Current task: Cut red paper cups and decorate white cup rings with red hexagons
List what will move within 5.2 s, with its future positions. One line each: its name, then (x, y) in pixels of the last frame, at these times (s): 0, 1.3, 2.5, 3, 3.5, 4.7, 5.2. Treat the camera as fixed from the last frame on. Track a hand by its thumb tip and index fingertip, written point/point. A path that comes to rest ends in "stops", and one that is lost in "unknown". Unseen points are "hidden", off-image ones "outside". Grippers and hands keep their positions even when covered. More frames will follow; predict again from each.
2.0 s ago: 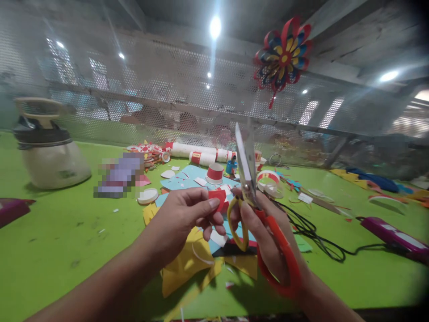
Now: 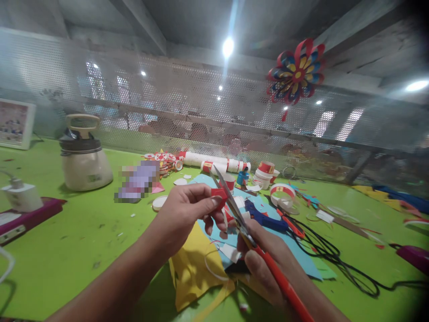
red and yellow handled scissors: (248, 238) (249, 239) (257, 229) (276, 218) (277, 223) (246, 236) (246, 236)
small red paper piece: (219, 196) (218, 196) (237, 250) (246, 227) (245, 226) (221, 190) (221, 191)
left hand: (226, 200)/(224, 211) (223, 200)/(224, 209) (246, 258)/(242, 268) (248, 237)/(248, 240) (254, 228)/(250, 239) (223, 194)/(225, 200) (222, 195)/(225, 201)
right hand: (245, 254)/(230, 236) (243, 249)/(230, 241) (242, 243)/(237, 227) (255, 222)/(257, 209) (253, 226)/(259, 210) (241, 249)/(227, 233) (241, 247)/(230, 239)

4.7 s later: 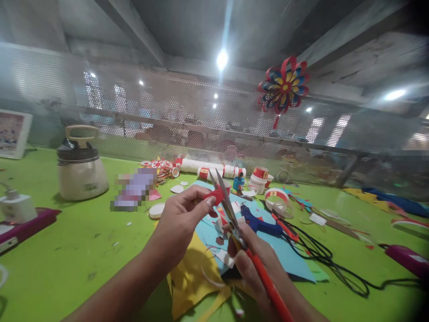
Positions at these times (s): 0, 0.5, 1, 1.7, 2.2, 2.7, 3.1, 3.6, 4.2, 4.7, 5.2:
red and yellow handled scissors: (239, 239) (239, 239) (240, 240) (239, 241) (238, 240) (237, 240) (238, 240) (254, 228) (260, 228) (270, 227) (270, 227)
small red paper piece: (215, 196) (215, 197) (215, 198) (215, 198) (214, 198) (214, 198) (214, 198) (227, 228) (234, 242) (240, 231) (239, 231)
left hand: (218, 199)/(219, 205) (217, 200)/(219, 206) (217, 200)/(220, 209) (217, 200)/(219, 208) (216, 200)/(219, 209) (217, 200)/(220, 206) (216, 200)/(218, 206) (237, 229)/(232, 238) (238, 247)/(239, 253) (247, 239)/(247, 251) (249, 234)/(240, 245)
right hand: (234, 251)/(222, 237) (234, 249)/(225, 243) (229, 251)/(222, 239) (229, 249)/(224, 244) (229, 249)/(222, 241) (231, 247)/(223, 244) (231, 244)/(223, 243) (244, 226)/(236, 217) (240, 236)/(238, 219) (249, 232)/(249, 217) (249, 233)/(250, 217)

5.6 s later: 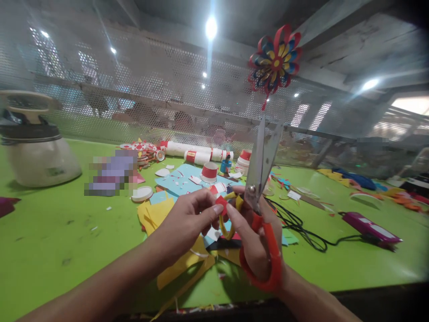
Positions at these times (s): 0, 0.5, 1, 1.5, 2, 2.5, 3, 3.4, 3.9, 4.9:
red and yellow handled scissors: (252, 201) (223, 211) (223, 212) stops
small red paper piece: (221, 205) (199, 174) stops
left hand: (228, 204)/(220, 217) (200, 178)/(199, 187) stops
right hand: (231, 207)/(234, 193) (221, 228)/(208, 211) (214, 231)/(207, 217) (210, 227)/(209, 222) (208, 227)/(208, 220) (209, 227)/(210, 224) (213, 226)/(210, 224) (210, 226)/(209, 224) (212, 225)/(208, 221) (218, 223)/(204, 212)

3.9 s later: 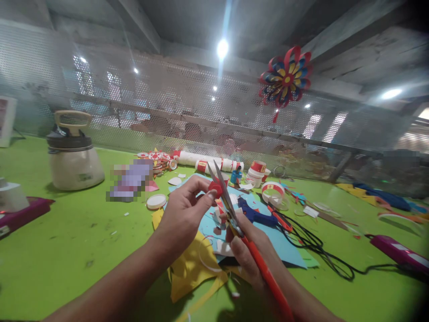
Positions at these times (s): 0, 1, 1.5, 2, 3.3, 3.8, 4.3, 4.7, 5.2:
red and yellow handled scissors: (239, 229) (237, 228) (237, 228) (237, 227) (237, 229) (236, 229) (249, 213) (252, 219) (267, 216)
small red paper piece: (216, 189) (215, 188) (215, 188) (214, 188) (211, 189) (211, 191) (223, 207) (231, 234) (238, 224)
left hand: (218, 191)/(216, 199) (217, 191)/(216, 199) (216, 192)/(215, 198) (215, 190)/(214, 199) (214, 192)/(215, 196) (214, 192)/(214, 198) (232, 208)/(226, 216) (241, 236)/(234, 242) (239, 233)/(241, 234)
right hand: (228, 238)/(223, 234) (235, 237)/(218, 224) unknown

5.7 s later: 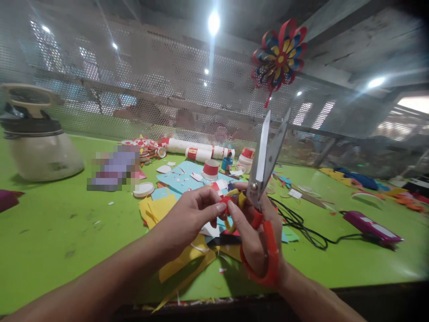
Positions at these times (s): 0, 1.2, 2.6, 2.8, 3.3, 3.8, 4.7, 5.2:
red and yellow handled scissors: (255, 199) (228, 212) (226, 212) (225, 212) (225, 211) (225, 212) (225, 210) (228, 207)
small red paper piece: (225, 205) (202, 170) (199, 173) stops
left hand: (231, 205)/(223, 214) (204, 175)/(199, 182) (203, 175)/(196, 183) (203, 176)/(196, 182) (202, 176)/(197, 183) (200, 176)/(198, 180) (201, 176)/(194, 183) (206, 177)/(196, 183)
right hand: (231, 205)/(235, 188) (215, 220)/(212, 215) (213, 218)/(210, 214) (214, 217)/(211, 217) (217, 216)/(216, 223) (217, 215)/(215, 223) (216, 216)/(211, 218) (221, 205)/(213, 210)

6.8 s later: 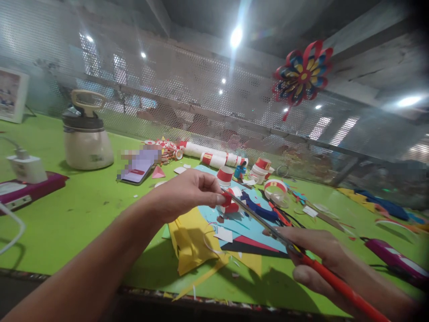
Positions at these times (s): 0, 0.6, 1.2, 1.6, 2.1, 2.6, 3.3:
red and yellow handled scissors: (288, 243) (289, 246) (285, 226) (243, 230) (243, 231) (250, 234) (250, 234)
small red paper piece: (227, 199) (226, 200) (225, 199) (225, 190) (222, 182) (229, 194) (233, 195)
left hand: (229, 201)/(222, 203) (229, 202)/(222, 203) (229, 201)/(222, 203) (231, 188)/(224, 193) (229, 187)/(221, 182) (236, 199)/(230, 194) (233, 206)/(231, 200)
right hand: (288, 269)/(269, 235) (282, 265)/(265, 238) (275, 231)/(267, 224) (236, 238)/(235, 226) (248, 233)/(238, 216) (232, 188)/(233, 194) (240, 190)/(239, 195)

